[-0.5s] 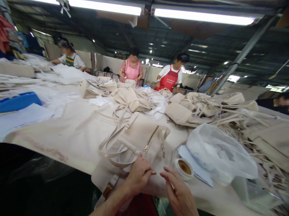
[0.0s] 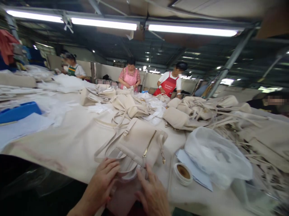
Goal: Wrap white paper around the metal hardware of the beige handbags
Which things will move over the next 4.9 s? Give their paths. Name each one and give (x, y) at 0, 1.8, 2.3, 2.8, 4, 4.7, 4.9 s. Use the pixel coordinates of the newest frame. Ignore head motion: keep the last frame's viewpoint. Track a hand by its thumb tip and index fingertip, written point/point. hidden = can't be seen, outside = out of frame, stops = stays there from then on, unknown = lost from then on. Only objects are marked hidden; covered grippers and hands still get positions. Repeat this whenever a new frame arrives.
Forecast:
beige handbag: (135, 153) hidden (144, 153) (144, 155) (143, 150) (142, 155) (143, 155)
right hand: (142, 185)/(139, 167) (281, 198)/(264, 188) unknown

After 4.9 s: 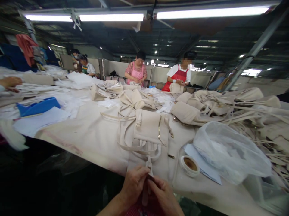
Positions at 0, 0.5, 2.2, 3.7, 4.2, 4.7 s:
beige handbag: (149, 145) (148, 146) (150, 140) (151, 139) (148, 141) (150, 141)
white paper sheet: (203, 164) (203, 164) (203, 164) (203, 164) (194, 154) (196, 156)
left hand: (147, 173)/(151, 177) (148, 175)/(145, 172) (152, 186)/(150, 180) (157, 154)/(156, 154) (150, 170)/(149, 170) (149, 170)/(149, 170)
right hand: (147, 179)/(145, 188) (147, 178)/(148, 182) (151, 181)/(155, 183) (185, 165)/(185, 162) (202, 166)/(198, 162) (203, 165)/(199, 166)

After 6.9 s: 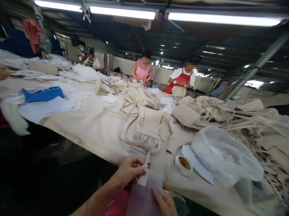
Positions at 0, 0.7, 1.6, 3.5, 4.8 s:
beige handbag: (150, 142) (149, 141) (150, 138) (145, 135) (151, 138)
white paper sheet: hidden (144, 176) (144, 175) (139, 174) (156, 177)
left hand: (146, 170)/(143, 166) (140, 172)/(137, 168) (138, 177)/(141, 171) (131, 184)/(132, 181) (162, 181)/(158, 183)

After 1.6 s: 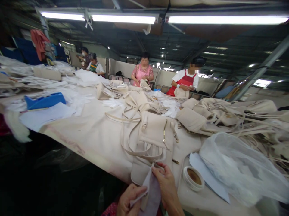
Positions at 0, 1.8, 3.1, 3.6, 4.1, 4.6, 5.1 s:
beige handbag: (154, 148) (149, 144) (156, 148) (156, 148) (156, 149) (154, 148) (154, 147)
white paper sheet: (149, 192) (144, 190) (163, 195) stops
left hand: (142, 196)/(146, 187) (135, 204)/(135, 199) (171, 203)/(166, 203) (170, 204)/(172, 199) (166, 195)/(167, 199) (167, 195)/(167, 196) (169, 195)/(169, 196)
right hand: (153, 165)/(156, 164) (128, 172)/(130, 170) (161, 184)/(162, 193) (162, 182)/(161, 175) (162, 184)/(162, 176) (167, 201)/(170, 208) (169, 207)/(172, 200)

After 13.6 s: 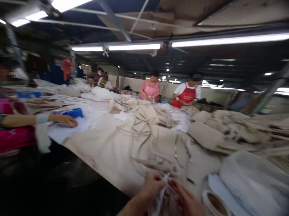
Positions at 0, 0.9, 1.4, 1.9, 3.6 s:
beige handbag: (166, 160) (170, 162) (171, 162) (169, 166) (169, 169)
white paper sheet: (159, 196) (164, 199) (167, 200) outside outside
left hand: (168, 182)/(165, 185) (174, 192)/(166, 198) (175, 192)/(167, 198) (171, 194)/(169, 202) (170, 200)/(159, 198)

